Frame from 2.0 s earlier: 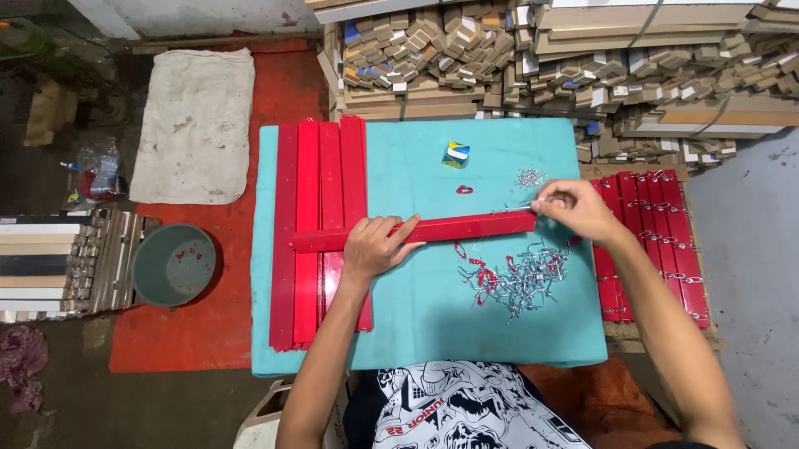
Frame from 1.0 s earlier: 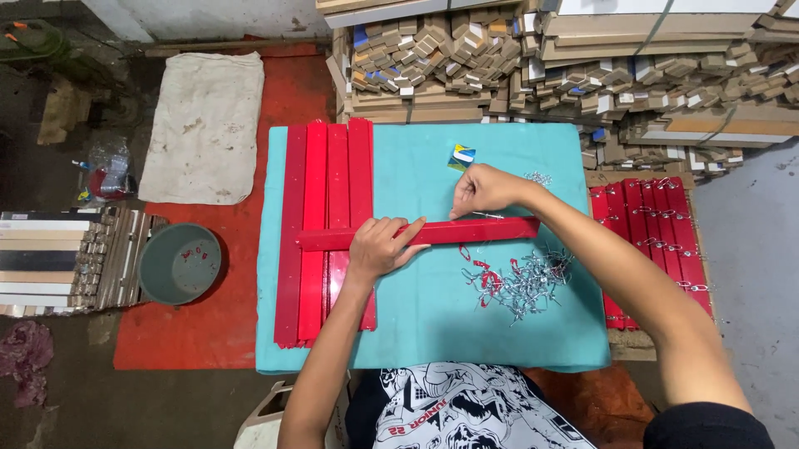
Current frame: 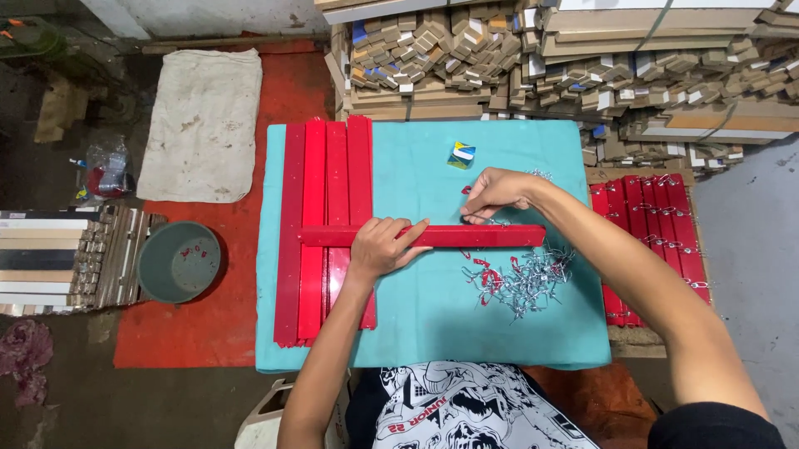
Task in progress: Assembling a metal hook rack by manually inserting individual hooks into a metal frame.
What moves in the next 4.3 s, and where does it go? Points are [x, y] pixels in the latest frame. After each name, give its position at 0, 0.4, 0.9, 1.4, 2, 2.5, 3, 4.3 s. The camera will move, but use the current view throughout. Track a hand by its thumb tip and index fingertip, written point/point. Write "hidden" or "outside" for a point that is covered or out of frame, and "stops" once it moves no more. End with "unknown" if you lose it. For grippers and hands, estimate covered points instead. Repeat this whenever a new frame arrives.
thin metal hand tool: [487, 221] [490, 222] [497, 218] [517, 213] [500, 215] [485, 217] [522, 213] [495, 215]
right hand: [461, 212]/[463, 215] [468, 213]/[468, 216] [474, 205]/[469, 199] [536, 203]/[524, 207] [479, 238]/[475, 237] [461, 210]/[456, 219] [541, 203]/[531, 205] [469, 203]/[462, 212]

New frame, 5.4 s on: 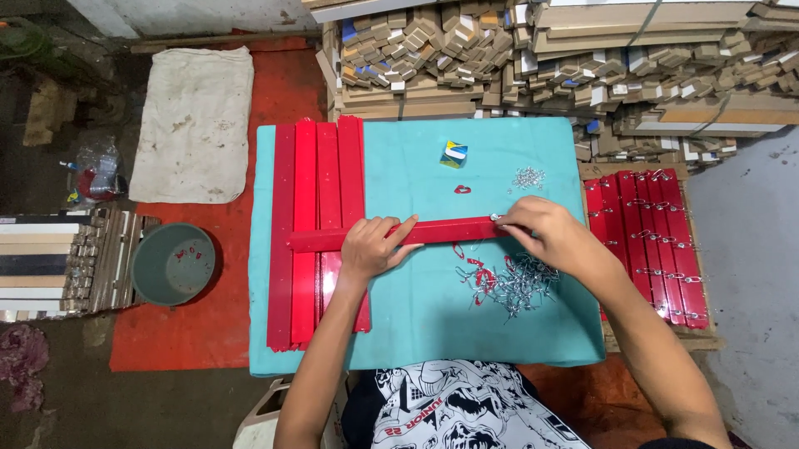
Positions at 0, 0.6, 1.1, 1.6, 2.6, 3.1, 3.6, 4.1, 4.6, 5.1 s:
thin metal hand tool: [499, 221] [473, 215] [495, 211] [519, 217] [498, 241] [506, 240] [499, 223] hidden hidden hidden
right hand: [505, 229]/[501, 227] [440, 215]/[439, 214] [496, 200]/[489, 208] [534, 219]/[526, 217] [478, 208]/[473, 207] [513, 267]/[518, 252] [501, 227]/[496, 222] [451, 227]/[448, 221] [456, 223]/[450, 218] [465, 204]/[453, 206]

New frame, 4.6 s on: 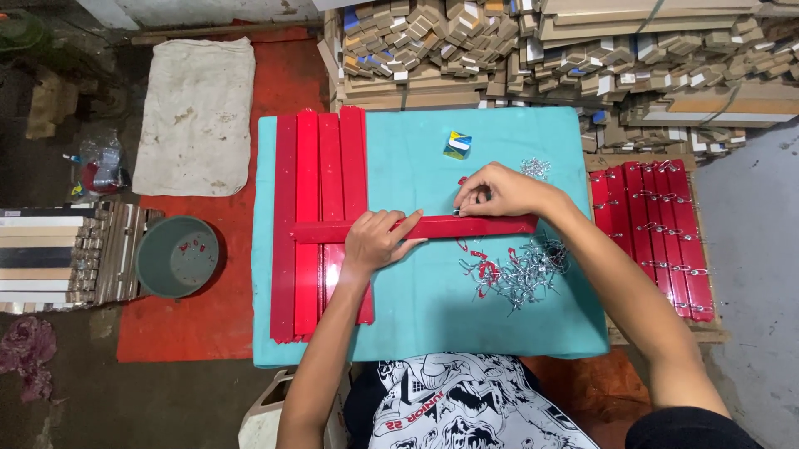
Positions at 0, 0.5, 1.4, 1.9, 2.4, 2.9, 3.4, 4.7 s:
long red bar: [417, 227] [417, 227] [417, 227] [419, 226] [415, 228] [417, 228] [418, 226] [464, 227]
left hand: [421, 236]/[420, 213] [421, 236]/[420, 213] [421, 235]/[420, 214] [421, 236]/[419, 213] [422, 237]/[419, 214] [421, 237]/[418, 215] [412, 235]/[411, 213] [380, 240]/[361, 224]
right hand: [461, 216]/[456, 211] [471, 197]/[458, 199] [501, 211]/[498, 216] [500, 213]/[497, 214] [542, 196]/[521, 204] [510, 224]/[511, 223] [520, 225]/[517, 217] [565, 228]/[562, 218]

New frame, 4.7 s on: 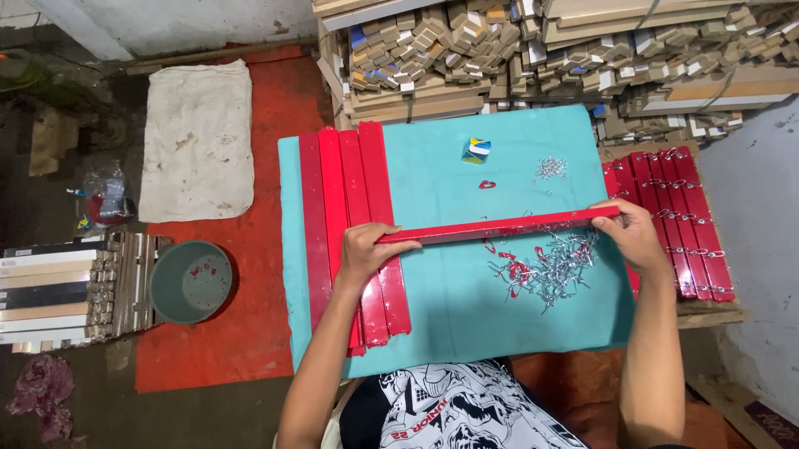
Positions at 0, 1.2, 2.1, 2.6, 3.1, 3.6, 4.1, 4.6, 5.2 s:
long red bar: [496, 228] [488, 231] [476, 226] [476, 228] [473, 225] [471, 226] [464, 221] [471, 223] [469, 229]
left hand: [416, 247]/[396, 233] [417, 248]/[389, 238] [415, 246]/[384, 239] [414, 244]/[382, 238] [413, 243]/[376, 242] stops
right hand: [593, 221]/[589, 211] [551, 195]/[551, 194] [418, 223]/[412, 225] [409, 224]/[403, 225] [404, 225]/[400, 229] [399, 227]/[402, 234] [397, 226]/[402, 231] [401, 228]/[397, 228] [412, 219]/[399, 226]

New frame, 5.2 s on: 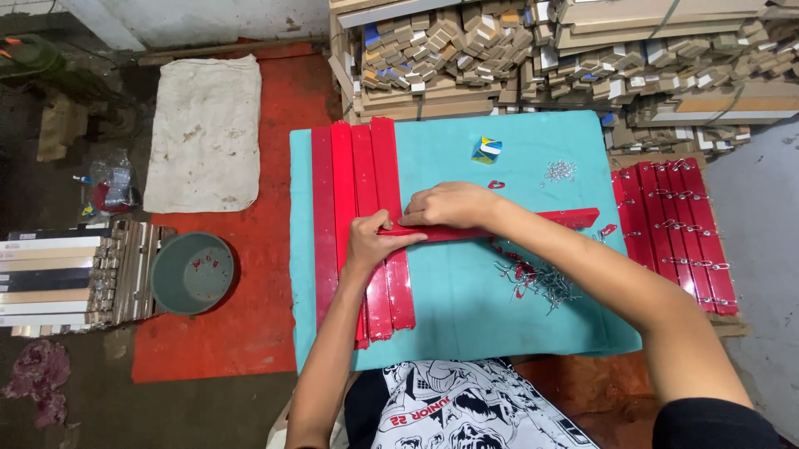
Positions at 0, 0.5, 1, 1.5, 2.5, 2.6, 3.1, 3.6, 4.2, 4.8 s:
right hand: [424, 216]/[411, 222] [403, 238]/[422, 227] [405, 222]/[408, 216] [403, 223]/[414, 228] [401, 214]/[410, 213] [413, 215]/[415, 211] [412, 214]/[415, 218] [409, 223]/[415, 230] [409, 227]/[415, 232] [410, 214]/[406, 215]

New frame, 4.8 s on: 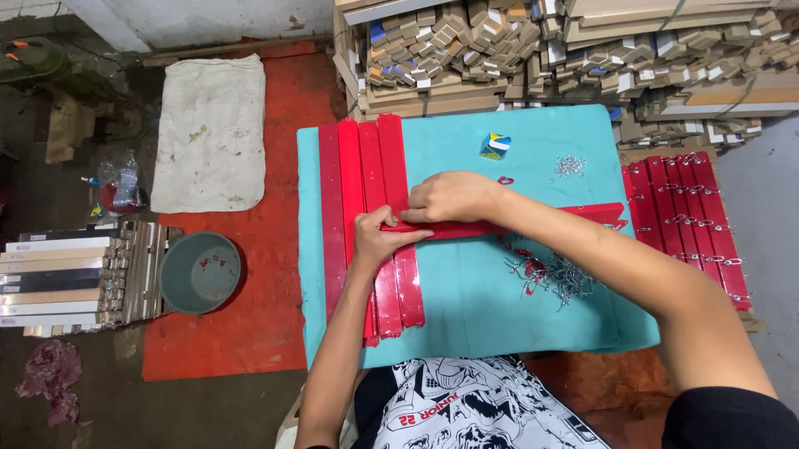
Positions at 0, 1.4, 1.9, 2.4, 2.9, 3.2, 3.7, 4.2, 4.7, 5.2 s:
right hand: [422, 211]/[418, 212] [416, 224]/[422, 224] [410, 228]/[421, 219] [415, 223]/[426, 220] [405, 220]/[420, 218] [411, 214]/[427, 223] [421, 210]/[417, 210] [410, 218]/[429, 226] [424, 209]/[421, 209] [415, 218]/[424, 222]

